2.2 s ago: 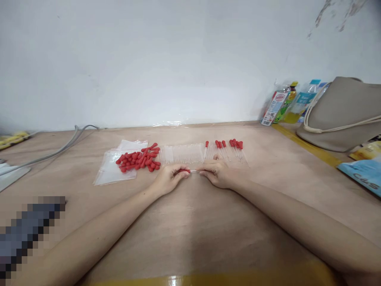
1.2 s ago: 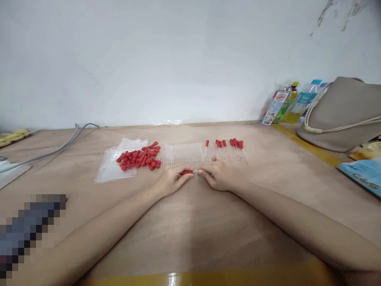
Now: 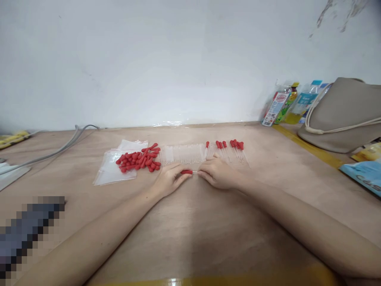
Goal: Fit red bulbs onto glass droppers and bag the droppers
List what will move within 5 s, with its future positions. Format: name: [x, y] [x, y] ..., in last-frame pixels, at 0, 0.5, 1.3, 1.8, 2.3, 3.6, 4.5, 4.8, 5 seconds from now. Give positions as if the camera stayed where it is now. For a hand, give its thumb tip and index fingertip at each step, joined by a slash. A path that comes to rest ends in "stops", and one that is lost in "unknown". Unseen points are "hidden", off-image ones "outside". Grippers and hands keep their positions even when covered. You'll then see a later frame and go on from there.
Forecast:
red rubber bulb: hidden hidden hidden hidden hidden [184, 165] [188, 172] stops
clear glass dropper tube: hidden hidden hidden hidden [201, 161] [201, 164] [199, 171] stops
left hand: [190, 174]/[191, 170] [185, 172]/[188, 168] [185, 172]/[187, 169] [158, 153]/[158, 150] [158, 145]/[157, 147] [189, 168]/[182, 167] [191, 174]/[195, 174] stops
right hand: [199, 173]/[202, 177] [231, 145]/[234, 151] [223, 148]/[227, 152] [215, 149]/[217, 150] [207, 165]/[202, 159] [205, 166]/[205, 167] [204, 171]/[202, 173] [202, 172]/[202, 175] [202, 173]/[202, 176]

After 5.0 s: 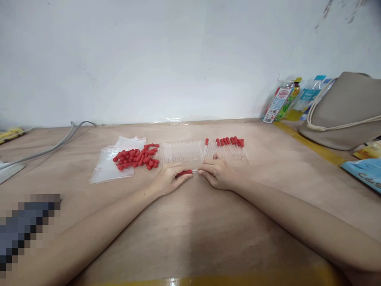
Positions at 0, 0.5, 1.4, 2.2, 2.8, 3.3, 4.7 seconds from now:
clear glass dropper tube: hidden hidden hidden hidden [208, 154] [207, 158] [197, 167]
left hand: [191, 174]/[193, 173] [190, 174]/[194, 171] [185, 170]/[189, 167] [186, 171]/[189, 169] [160, 157]/[157, 162] [164, 157]/[169, 155] [188, 169]/[189, 168]
right hand: [200, 171]/[201, 174] [197, 171]/[196, 174] [230, 146]/[236, 149] [224, 148]/[226, 151] [214, 157]/[214, 158] [212, 161]/[211, 162] [205, 170]/[203, 172]

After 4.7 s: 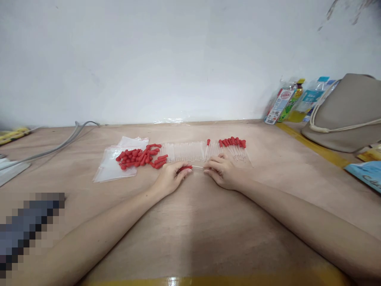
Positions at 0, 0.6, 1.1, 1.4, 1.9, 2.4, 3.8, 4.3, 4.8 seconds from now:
red rubber bulb: [186, 167] [187, 172] [186, 174] [187, 175] [204, 143] hidden hidden hidden hidden
clear glass dropper tube: [199, 168] [199, 171] [198, 174] [198, 174] [215, 149] hidden hidden hidden hidden
clear glass dropper tube: hidden hidden hidden hidden hidden hidden hidden [213, 146] [201, 154]
left hand: [190, 170]/[191, 168] [191, 175]/[193, 175] [191, 177]/[192, 175] [193, 177]/[194, 174] [187, 172]/[189, 161] [187, 172]/[189, 169] [166, 154]/[165, 154] [165, 151]/[164, 150] [188, 159]/[190, 155]
right hand: [207, 170]/[205, 172] [206, 171]/[205, 173] [201, 172]/[204, 178] [200, 172]/[204, 179] [218, 150]/[219, 156] [235, 148]/[234, 149] [222, 149]/[223, 150] [218, 150]/[217, 150] [205, 156]/[205, 156]

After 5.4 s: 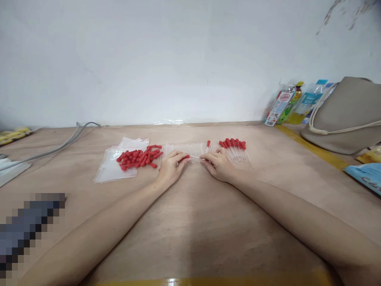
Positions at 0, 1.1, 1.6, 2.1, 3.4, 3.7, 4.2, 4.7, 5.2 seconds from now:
red rubber bulb: [186, 157] [187, 161] [189, 164] [191, 165] hidden hidden hidden hidden hidden
glass dropper with red bulb: [208, 149] [208, 149] [208, 149] [208, 149] [208, 149] [208, 148] [216, 141] [220, 146] [219, 146]
left hand: [190, 159]/[191, 156] [192, 164]/[192, 159] [192, 166]/[195, 163] [193, 168]/[196, 165] [165, 164]/[164, 162] stops
right hand: [202, 160]/[201, 160] [204, 162]/[201, 163] [203, 163]/[196, 160] [201, 165]/[193, 162] [224, 145]/[226, 147] [207, 147]/[212, 150] [213, 140]/[219, 144] [221, 146]/[225, 147] [220, 152]/[222, 149]

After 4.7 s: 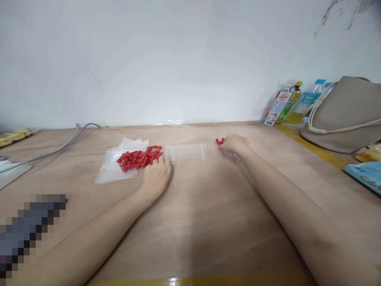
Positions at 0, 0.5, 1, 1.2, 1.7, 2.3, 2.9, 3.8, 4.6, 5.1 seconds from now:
red rubber bulb: hidden hidden hidden [180, 161] [184, 163] [187, 165] [190, 168] [188, 170] hidden hidden
clear glass dropper tube: hidden hidden hidden [217, 133] [202, 161] [199, 166] [199, 168] [198, 170] hidden hidden
left hand: [163, 165]/[164, 165] [163, 165]/[165, 165] [164, 165]/[167, 164] [177, 164]/[179, 163] [187, 165]/[186, 164] [190, 167]/[191, 165] [193, 171]/[194, 168] [192, 172]/[194, 170] [184, 167]/[185, 163] [181, 164]/[179, 160]

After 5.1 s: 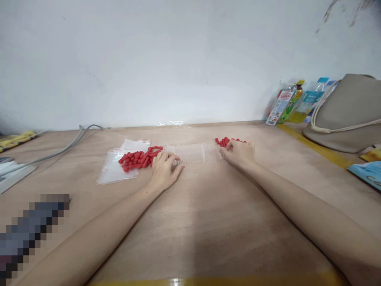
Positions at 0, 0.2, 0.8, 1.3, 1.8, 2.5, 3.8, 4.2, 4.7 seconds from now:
red rubber bulb: hidden hidden [158, 155] [158, 152] [186, 163] [189, 165] [191, 171] [202, 145] [245, 146]
clear glass dropper tube: hidden hidden [216, 154] [208, 157] [203, 163] [201, 166] [201, 171] [215, 149] hidden
left hand: [181, 164]/[180, 161] [176, 163]/[172, 158] [161, 155]/[158, 153] [161, 153]/[159, 152] [187, 164]/[186, 161] [191, 166]/[193, 166] [195, 174]/[197, 172] [189, 171]/[190, 158] [188, 171]/[190, 165]
right hand: [222, 147]/[227, 153] [219, 149]/[221, 153] [220, 153]/[222, 155] [214, 160]/[212, 161] [210, 165]/[210, 166] [209, 167]/[206, 168] [205, 169]/[209, 175] [219, 152]/[219, 155] [238, 147]/[243, 154]

